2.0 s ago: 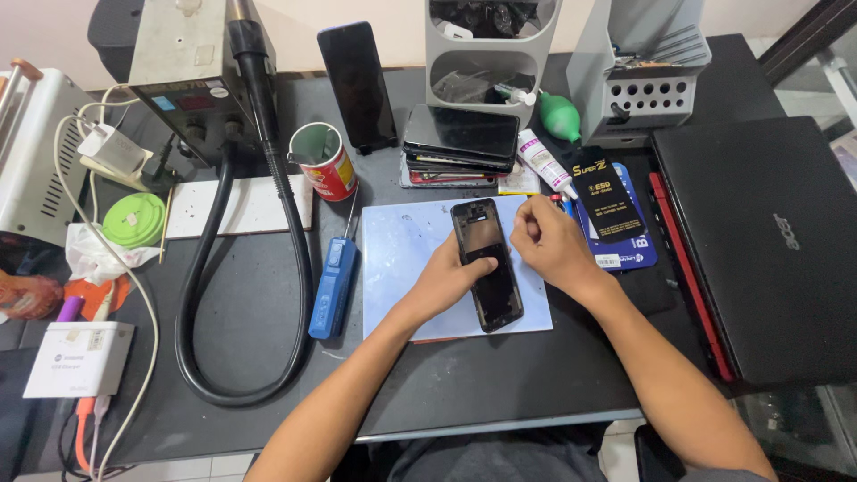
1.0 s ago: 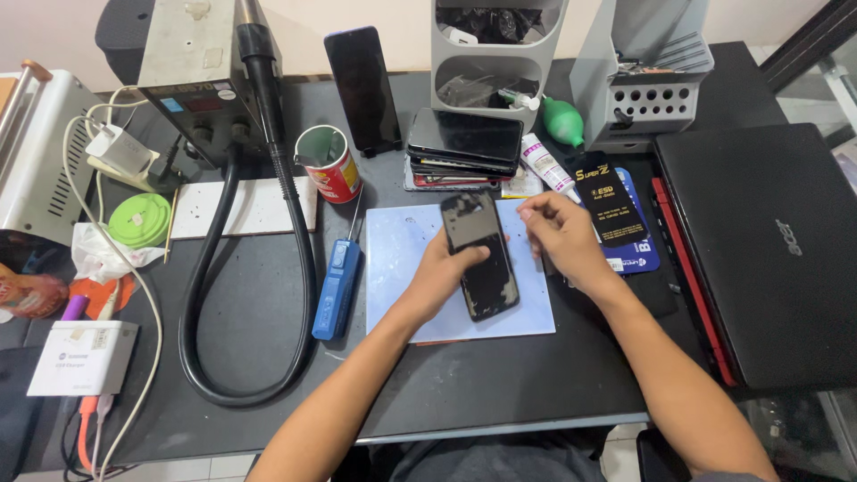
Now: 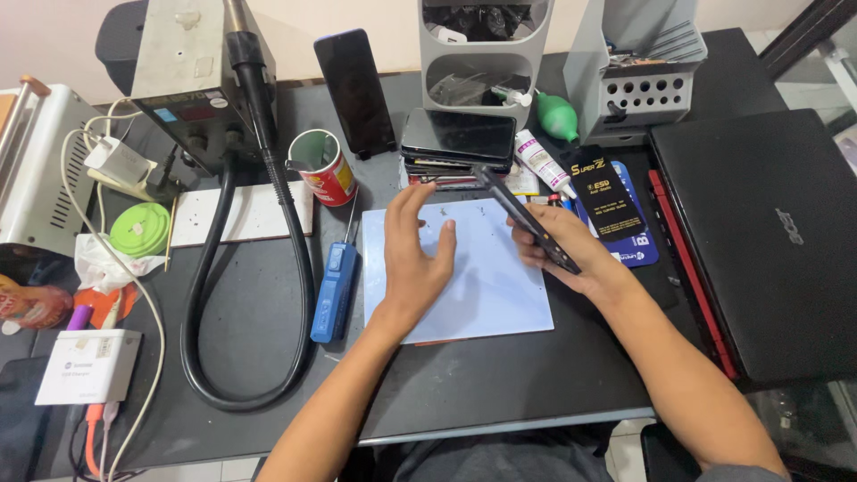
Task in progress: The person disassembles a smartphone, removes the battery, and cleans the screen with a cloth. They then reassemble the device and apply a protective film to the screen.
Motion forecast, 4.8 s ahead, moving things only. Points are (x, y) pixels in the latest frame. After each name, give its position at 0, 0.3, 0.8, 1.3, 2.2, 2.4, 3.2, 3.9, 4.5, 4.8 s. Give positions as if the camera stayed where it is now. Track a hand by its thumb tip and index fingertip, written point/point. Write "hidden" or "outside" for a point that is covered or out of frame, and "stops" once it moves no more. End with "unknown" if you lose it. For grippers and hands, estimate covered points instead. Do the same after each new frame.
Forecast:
disassembled black smartphone frame: (526, 221) (529, 229) (535, 210) (533, 210) (529, 211) (527, 212) (526, 208) (487, 236) (478, 252) (476, 259)
left hand: (448, 227)/(429, 186) (419, 202)/(419, 190) (405, 226)/(410, 217) (398, 230)/(409, 209) (439, 250)/(445, 233) (471, 248)/(471, 217) (473, 246)/(482, 213) (437, 212)/(462, 206) (465, 235)/(464, 211) (469, 239)/(456, 199)
right hand: (519, 214)/(511, 226) (527, 211)/(517, 228) (532, 208)/(523, 215) (537, 195)/(528, 213) (540, 193)/(533, 211) (540, 192)/(533, 207) (539, 192)/(532, 207) (511, 213)/(508, 223) (560, 193)/(567, 190) (552, 214)/(579, 216)

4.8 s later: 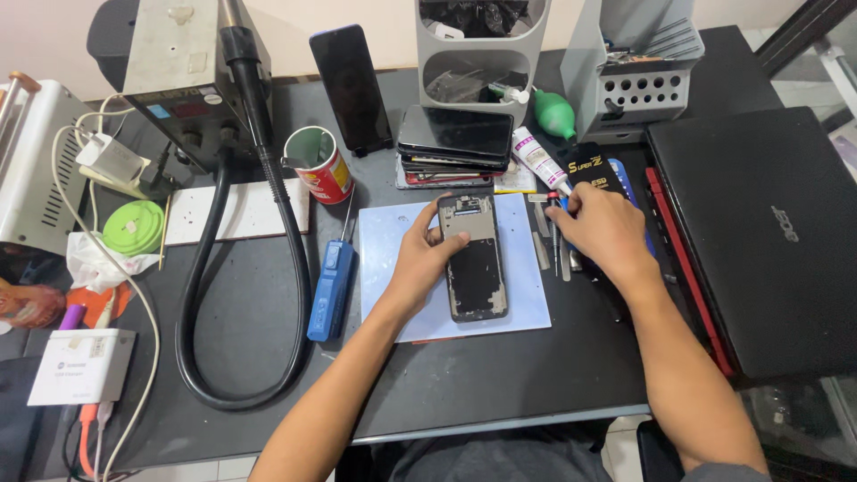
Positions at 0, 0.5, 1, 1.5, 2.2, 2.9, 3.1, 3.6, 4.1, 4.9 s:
disassembled black smartphone frame: (473, 257) (465, 261) (463, 283) (467, 281) stops
left hand: (466, 237)/(453, 196) (464, 237)/(456, 204) (479, 253)/(480, 225) (506, 300)/(487, 228) (494, 292)/(485, 242) (498, 297)/(485, 250) stops
right hand: (549, 212)/(576, 213) (558, 209)/(571, 210) (499, 227)/(506, 202) (495, 236)/(496, 231) (513, 226)/(501, 212) (513, 246)/(512, 236) (510, 245)/(511, 238) (510, 246)/(505, 242) (507, 243)/(504, 237) (506, 238)/(500, 230)

